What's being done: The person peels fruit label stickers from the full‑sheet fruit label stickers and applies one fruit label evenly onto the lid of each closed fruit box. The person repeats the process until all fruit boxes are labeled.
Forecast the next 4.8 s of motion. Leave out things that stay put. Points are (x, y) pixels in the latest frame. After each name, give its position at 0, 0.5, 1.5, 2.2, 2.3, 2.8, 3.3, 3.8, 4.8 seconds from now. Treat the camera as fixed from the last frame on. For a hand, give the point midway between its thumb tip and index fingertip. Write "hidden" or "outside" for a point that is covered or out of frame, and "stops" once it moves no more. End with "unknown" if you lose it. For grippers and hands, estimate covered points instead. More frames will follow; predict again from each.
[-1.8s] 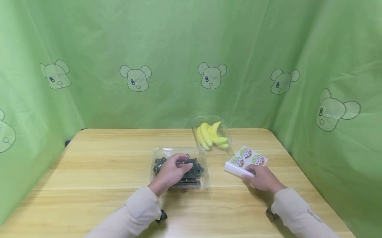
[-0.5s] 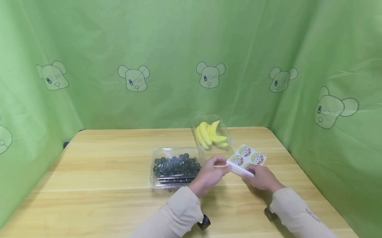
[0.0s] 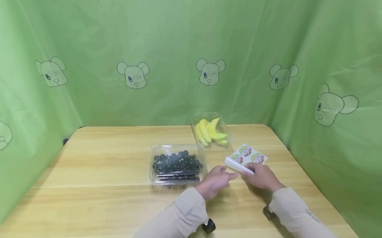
white sheet of fruit labels: (245, 161) (243, 163) (239, 167) (238, 169) (238, 170) (237, 172) (238, 174) (238, 175) (240, 177)
round colorful fruit label sticker: (237, 159) (234, 161) (229, 165) (229, 163) (229, 164) (231, 163) (234, 164) (235, 164) (238, 166)
right hand: (251, 173) (249, 174) (245, 176) (248, 171) (249, 170) (246, 165) (243, 168) (243, 169) (243, 171)

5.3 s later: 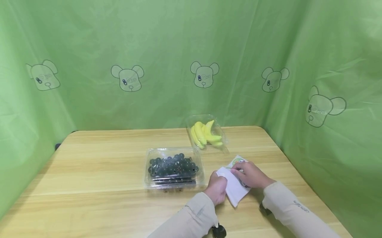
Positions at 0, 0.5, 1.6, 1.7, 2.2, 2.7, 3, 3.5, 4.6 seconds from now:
round colorful fruit label sticker: (235, 167) (238, 166) (239, 162) (239, 162) (238, 161) (238, 160) (239, 159) (241, 157) (241, 156)
right hand: (240, 170) (241, 169) (246, 161) (247, 160) (249, 158) (251, 155) (252, 154) (255, 152) (256, 149)

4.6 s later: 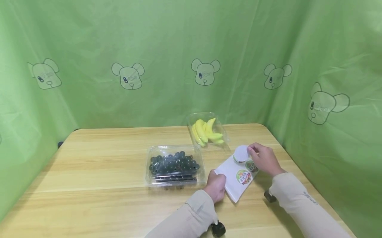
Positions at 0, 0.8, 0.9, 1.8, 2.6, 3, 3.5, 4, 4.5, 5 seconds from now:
round colorful fruit label sticker: (242, 153) (241, 154) (241, 154) (245, 155) (238, 152) (237, 151) (234, 149) (229, 151) (224, 150) (218, 149)
left hand: (233, 175) (232, 170) (231, 170) (237, 169) (236, 162) (235, 158) (233, 152) (231, 149) (227, 146) (219, 146)
right hand: (257, 147) (255, 149) (255, 149) (253, 151) (252, 149) (252, 147) (249, 147) (244, 146) (238, 145) (232, 144)

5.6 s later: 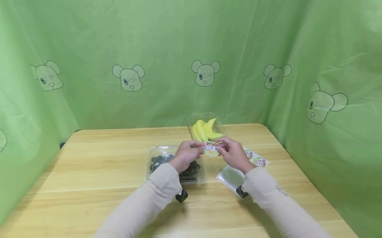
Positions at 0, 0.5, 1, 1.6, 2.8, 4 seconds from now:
round colorful fruit label sticker: (211, 149) (206, 149) (200, 150) (191, 151) (182, 154) (177, 155)
left hand: (214, 147) (209, 149) (202, 151) (194, 151) (186, 153) (181, 153)
right hand: (224, 144) (221, 144) (216, 145) (207, 148) (198, 151) (192, 153)

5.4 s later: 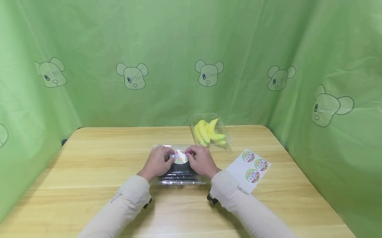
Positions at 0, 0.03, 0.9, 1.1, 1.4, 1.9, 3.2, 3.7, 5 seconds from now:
left hand: (185, 156) (185, 156) (185, 156) (185, 156) (185, 158) (185, 157) (180, 146) (161, 143) (157, 158)
right hand: (196, 153) (196, 154) (196, 154) (196, 154) (196, 154) (196, 155) (206, 143) (221, 141) (213, 158)

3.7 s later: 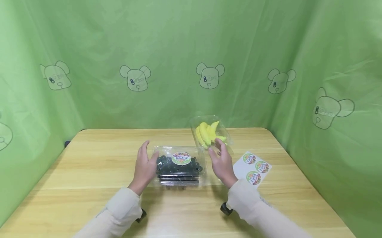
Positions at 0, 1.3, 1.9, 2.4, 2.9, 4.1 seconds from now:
left hand: (163, 144) (158, 159) stops
right hand: (222, 142) (214, 159) stops

